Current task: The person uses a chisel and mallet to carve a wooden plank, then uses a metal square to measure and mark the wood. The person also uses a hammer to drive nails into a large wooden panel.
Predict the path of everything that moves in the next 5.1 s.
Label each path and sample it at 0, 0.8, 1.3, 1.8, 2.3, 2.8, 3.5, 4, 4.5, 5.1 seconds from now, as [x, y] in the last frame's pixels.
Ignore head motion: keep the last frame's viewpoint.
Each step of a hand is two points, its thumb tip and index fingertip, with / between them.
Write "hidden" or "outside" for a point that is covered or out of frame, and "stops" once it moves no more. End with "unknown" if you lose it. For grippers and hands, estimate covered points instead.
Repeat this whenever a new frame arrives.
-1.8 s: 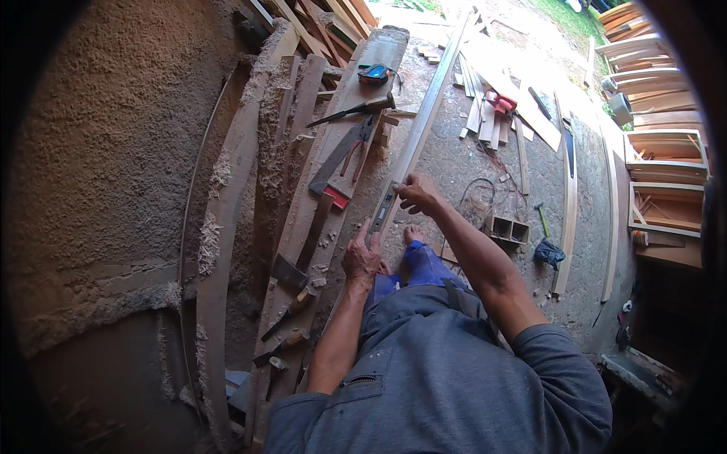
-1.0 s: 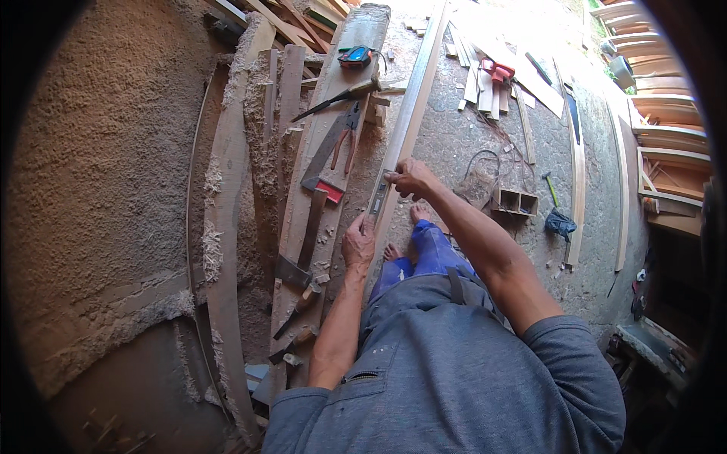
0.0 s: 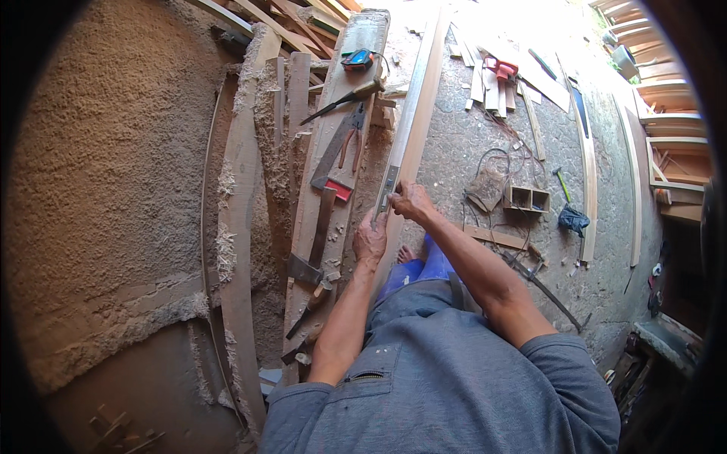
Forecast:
wide chisel with wooden handle: [308, 311] [307, 312] [324, 185] [389, 183] [429, 167] [436, 155] [425, 153] [412, 146] [403, 145] [371, 168]
large wooden door panel: [402, 176] [385, 193] [400, 171] [398, 183] [398, 181] [403, 173] [403, 178] [400, 188] [400, 187] [393, 196]
left hand: [385, 213]/[377, 208] [398, 210]/[388, 204] [396, 215]/[386, 207] [392, 208]/[381, 204] [393, 210]/[382, 204] [393, 197]/[385, 191] [387, 188]/[386, 179] [387, 196]/[382, 184] [385, 192]/[376, 190] [388, 222]/[375, 213]
right hand: [389, 196]/[397, 197] [326, 303]/[318, 302] [346, 216]/[343, 199] [389, 196]/[385, 183] [409, 178]/[412, 161] [419, 169]/[423, 154] [414, 174]/[419, 165] [407, 169]/[410, 162] [403, 166]/[406, 162] [393, 188]/[398, 179]

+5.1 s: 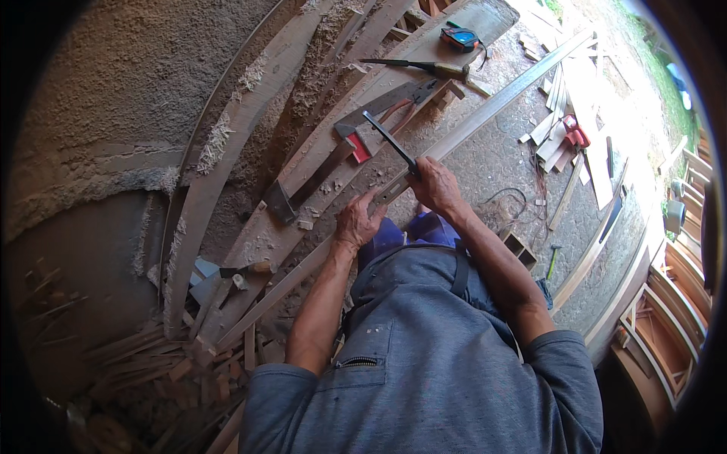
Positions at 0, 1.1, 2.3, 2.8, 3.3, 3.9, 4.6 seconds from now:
wide chisel with wooden handle: [400, 151] [439, 200] [485, 179] [472, 187] [525, 211] [410, 346] [454, 309]
large wooden door panel: [403, 184] [411, 187] [418, 168] [420, 173] [421, 174] [448, 177] [438, 162]
left hand: [384, 206]/[376, 189] [390, 199]/[382, 186] [408, 184]/[399, 175] [410, 188]/[402, 177] [383, 202]/[401, 183] [380, 189]/[396, 167] [366, 196]/[382, 173]
right hand: [408, 179]/[418, 173] [408, 202]/[409, 192] [446, 173]/[455, 166] [442, 182]/[447, 173] [507, 205]/[515, 205] [411, 333]/[409, 336] [448, 310]/[451, 308]

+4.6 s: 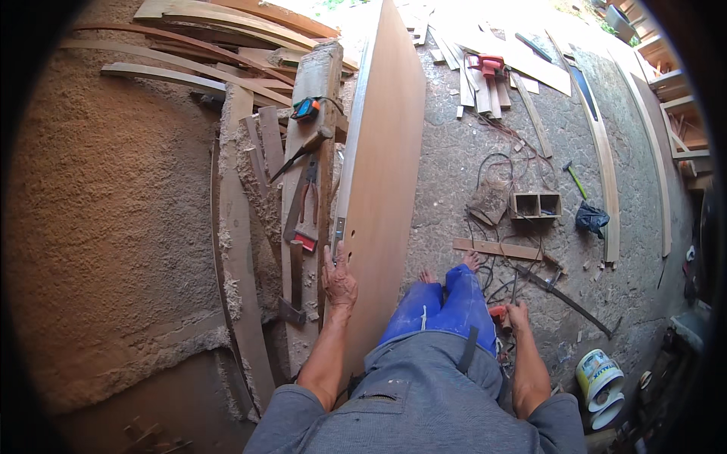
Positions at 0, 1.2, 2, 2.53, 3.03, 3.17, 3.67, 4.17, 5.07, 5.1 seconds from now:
wide chisel with wooden handle: [512, 301] [560, 227] hidden hidden hidden hidden hidden hidden hidden hidden
hammer with green handle: [576, 179] [576, 179] [576, 179] [590, 187] [552, 174] [535, 169] [406, 146] [334, 225] [340, 212] [341, 208]
large wooden door panel: [377, 199] [383, 154] [372, 150] [335, 150] [369, 165] [379, 173] [373, 238] [369, 250] stops
left hand: [344, 263]/[340, 239] [323, 256]/[313, 245] [324, 249]/[316, 244] [284, 275]/[282, 280] [327, 250]/[322, 266] [331, 244]/[326, 258] [337, 254]/[330, 255] [342, 249]/[333, 250] stops
right hand: [507, 305]/[510, 301] [543, 231]/[550, 229] [534, 170]/[539, 163] [581, 186]/[591, 173] [551, 141]/[556, 132] [534, 125]/[538, 116] [415, 154]/[403, 140] [350, 220]/[325, 233] [354, 212]/[331, 222] [356, 206]/[332, 215]

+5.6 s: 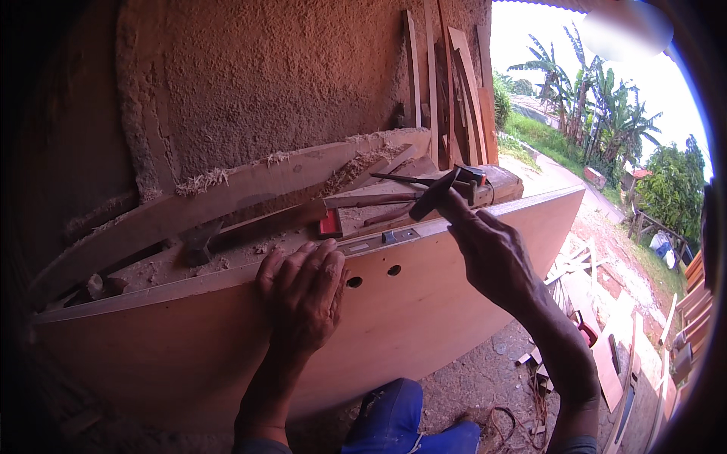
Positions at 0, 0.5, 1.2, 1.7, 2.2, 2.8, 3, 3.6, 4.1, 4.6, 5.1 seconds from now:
hammer with green handle: [453, 205] [460, 209] [372, 222] [416, 222] [498, 304] [498, 304] [468, 238] [459, 232] [448, 387] [440, 416] [431, 415]
large wooden door panel: [377, 316] [379, 316] [354, 328] [355, 329] [389, 323] [405, 319] [404, 316] [403, 315] [391, 324] [406, 315] [411, 315]
left hand: [340, 272]/[336, 257] [343, 273]/[337, 257] [331, 275]/[326, 257] [329, 276]/[325, 258] [384, 265]/[389, 240] [383, 258]/[386, 236] [380, 262]/[383, 240] [380, 262]/[383, 240] [305, 278]/[295, 247] [293, 282]/[284, 263] [293, 260]/[288, 235]
right hand: [453, 241]/[434, 196] [454, 246]/[440, 200] [393, 249]/[363, 198] [422, 248]/[413, 195] [491, 305]/[504, 275] [491, 312]/[500, 280] [463, 261]/[459, 219] [453, 248]/[444, 202] [450, 376]/[453, 369] [415, 422]/[421, 416] [411, 415]/[413, 408]

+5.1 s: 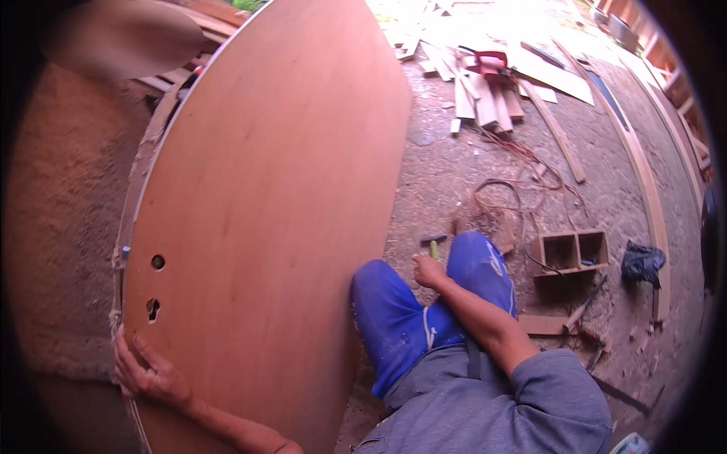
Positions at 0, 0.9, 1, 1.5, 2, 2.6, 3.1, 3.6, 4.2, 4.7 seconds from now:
hammer with green handle: [434, 250] [440, 264] stops
large wooden door panel: [261, 233] [289, 172] [301, 145] [251, 147] [274, 165] [289, 189] [295, 184] [278, 186] [302, 194] [302, 194]
left hand: [130, 334]/[115, 323] [132, 321]/[116, 319] [136, 323]/[116, 320] [156, 364]/[95, 320] [188, 372]/[162, 323] [222, 404]/[228, 382] [224, 399]/[229, 384] [193, 369]/[198, 358] [229, 344]/[240, 336] [616, 313]/[596, 303]
right hand: [418, 268]/[414, 259] [468, 268]/[480, 265] [467, 281]/[480, 279] [476, 356]/[483, 348] [539, 432]/[541, 423] [507, 451]/[508, 440] [522, 450]/[526, 436] outside outside outside

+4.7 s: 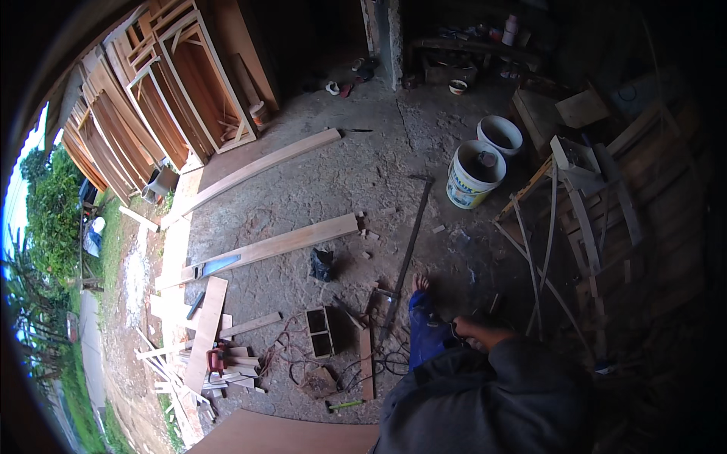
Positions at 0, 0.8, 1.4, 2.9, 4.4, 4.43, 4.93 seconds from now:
left hand: [328, 379]/[329, 377] [321, 223]/[319, 230] [398, 130]/[394, 136] [442, 120]/[441, 124] outside outside outside
right hand: [457, 327]/[455, 324] [466, 264]/[468, 268] [448, 245]/[449, 246] [484, 157]/[482, 163] [476, 100]/[476, 103] [475, 98]/[476, 99] [470, 78]/[470, 78]

